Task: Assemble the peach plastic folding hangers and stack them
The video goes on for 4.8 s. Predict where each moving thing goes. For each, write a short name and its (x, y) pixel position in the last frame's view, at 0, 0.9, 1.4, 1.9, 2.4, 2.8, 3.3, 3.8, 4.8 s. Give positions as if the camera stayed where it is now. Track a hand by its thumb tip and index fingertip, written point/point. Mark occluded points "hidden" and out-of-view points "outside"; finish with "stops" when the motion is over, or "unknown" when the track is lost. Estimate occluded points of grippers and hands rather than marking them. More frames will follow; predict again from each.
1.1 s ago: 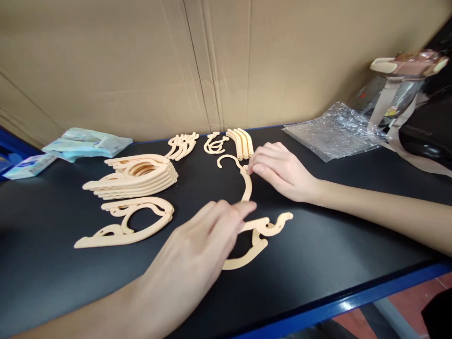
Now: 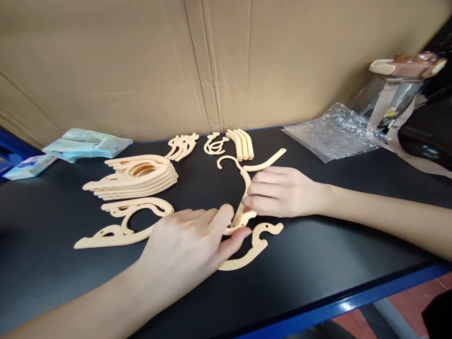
peach folding hanger body with hook: (246, 179) (249, 170) (270, 166) (281, 168) (279, 168) (278, 169) (279, 169) (279, 170) (267, 192)
peach notched hanger end piece: (237, 225) (218, 210) (219, 205) (218, 217) (219, 217) (218, 216) (221, 215) (223, 219) (228, 183)
left hand: (244, 224)/(221, 233) (216, 213)/(218, 214) (215, 201)/(206, 225) (234, 215)/(208, 227) (238, 219)/(208, 231) (236, 215)/(209, 229) (236, 217)/(210, 227) (233, 214)/(209, 229) (219, 207)/(236, 199)
right hand: (248, 208)/(248, 203) (247, 201)/(239, 206) (249, 197)/(243, 198) (252, 203)/(250, 203) (251, 209)/(252, 206) (250, 209)/(254, 207) (248, 209)/(256, 206) (249, 207)/(257, 207) (250, 212)/(264, 204)

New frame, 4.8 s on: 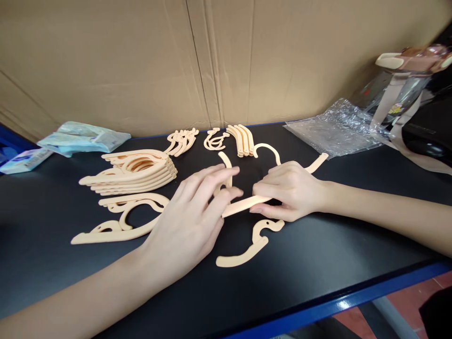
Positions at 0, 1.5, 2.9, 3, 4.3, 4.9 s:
peach folding hanger body with hook: (268, 188) (261, 186) (252, 200) (252, 200) (227, 199) (222, 214)
peach notched hanger end piece: (228, 179) hidden hidden hidden (214, 167) (217, 171)
peach notched hanger end piece: (254, 246) (254, 246) (254, 246) (254, 246) (252, 250) (278, 258)
left hand: (218, 203)/(236, 195) (232, 214)/(243, 204) (218, 200)/(223, 197) (224, 205)/(228, 200) (228, 205)/(224, 200) (225, 194)/(215, 194)
right hand: (251, 209)/(265, 201) (247, 189)/(261, 177) (248, 204)/(253, 195) (247, 208)/(253, 194) (253, 278)/(256, 238) (276, 243)/(283, 256)

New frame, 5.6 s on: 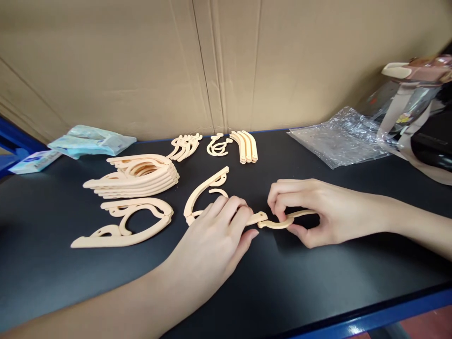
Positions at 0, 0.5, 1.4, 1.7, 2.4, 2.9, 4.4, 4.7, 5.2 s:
peach folding hanger body with hook: (194, 213) (192, 211) (200, 209) (196, 208) (195, 201) (197, 199) (206, 196) stops
peach notched hanger end piece: (215, 180) (214, 176) (215, 171) (218, 171) (203, 166) (209, 164) (222, 164) (223, 164) (227, 166)
peach notched hanger end piece: (288, 220) (273, 198) (276, 229) (278, 218) (274, 214) (275, 219) (276, 223) (275, 221) (272, 214)
left hand: (252, 230)/(253, 223) (246, 226)/(249, 233) (260, 231)/(247, 246) (254, 220)/(242, 234) (251, 218)/(243, 231) (252, 217)/(244, 229) (257, 222)/(247, 231) (258, 225)/(247, 233) (256, 221)/(247, 232)
right hand: (293, 223)/(291, 227) (279, 206)/(269, 206) (277, 236)/(285, 232) (279, 235)/(287, 228) (276, 221)/(285, 224) (275, 230)/(285, 225) (274, 236)/(283, 226) (274, 234)/(286, 225) (277, 218)/(293, 227)

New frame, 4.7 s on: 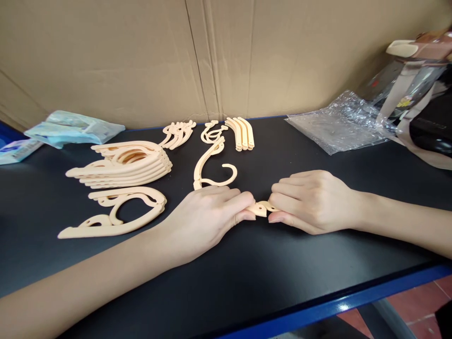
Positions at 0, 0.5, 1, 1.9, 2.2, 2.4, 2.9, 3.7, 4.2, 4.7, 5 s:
peach folding hanger body with hook: (198, 182) (197, 183) (199, 183) (212, 185) (226, 196) (228, 198) (222, 195) (223, 194) (223, 196) (232, 193) (235, 193)
peach notched hanger end piece: (215, 149) (219, 151) (215, 148) (217, 151) (219, 151) (217, 149) (217, 148) (224, 151) (226, 156) (236, 168) (239, 171)
peach notched hanger end piece: (270, 207) (267, 199) (272, 207) (277, 207) (271, 194) (264, 193) (257, 197) (259, 213) (263, 201) (257, 184) (256, 183)
left hand: (253, 210)/(242, 219) (251, 207)/(242, 218) (252, 206)/(242, 220) (252, 217)/(245, 212) (245, 199)/(240, 191) (233, 184)/(236, 180) (223, 170)/(230, 162) (222, 164)/(226, 151) (224, 167)/(226, 153) (223, 172)/(229, 149) (218, 178)/(231, 149)
right hand: (269, 218)/(281, 211) (272, 202)/(289, 212) (275, 216)/(282, 212) (275, 209)/(280, 213) (280, 211)/(278, 215) (279, 209)/(274, 212) (268, 235)/(264, 208) (279, 234)/(252, 226) (281, 211)/(254, 210) (271, 185)/(256, 173) (270, 183)/(260, 171)

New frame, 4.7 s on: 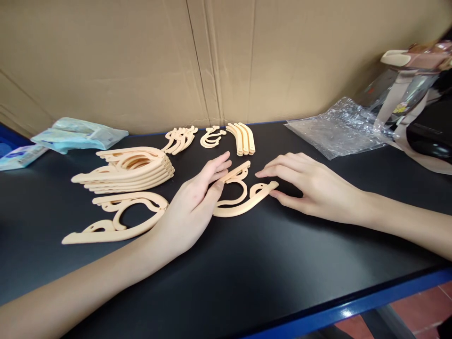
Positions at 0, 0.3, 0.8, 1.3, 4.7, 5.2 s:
peach folding hanger body with hook: (234, 198) (237, 198) (248, 211) (285, 236) hidden hidden
peach notched hanger end piece: (239, 173) (241, 176) (239, 188) (264, 208) hidden hidden
peach notched hanger end piece: (258, 189) (258, 188) (258, 192) (255, 230) hidden hidden
left hand: (226, 178)/(231, 155) (221, 183)/(233, 155) (225, 194)/(245, 174) (254, 245)/(273, 194) unknown
right hand: (273, 190)/(257, 178) (272, 188)/(262, 176) (274, 184)/(261, 169) (267, 195)/(259, 166) (269, 219)/(255, 199) (269, 218)/(254, 200)

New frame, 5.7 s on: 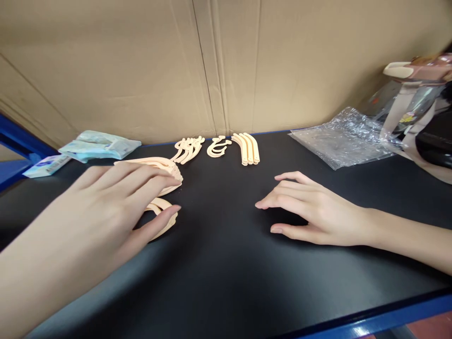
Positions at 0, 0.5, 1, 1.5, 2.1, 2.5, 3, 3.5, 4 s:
peach notched hanger end piece: (178, 153) (178, 152) (177, 149) (178, 150) (224, 188) (240, 205) (242, 216) (241, 208) (238, 199)
peach notched hanger end piece: (196, 149) (196, 149) (196, 149) (196, 149) (196, 149) (196, 149) (196, 149) (196, 156) (213, 159)
right hand: (273, 229)/(259, 210) (273, 227)/(260, 210) (272, 227)/(260, 212) (271, 225)/(261, 215) (271, 222)/(261, 213) (268, 215)/(259, 209) (208, 150)/(213, 148) (196, 155)/(202, 150) (214, 161)/(224, 160)

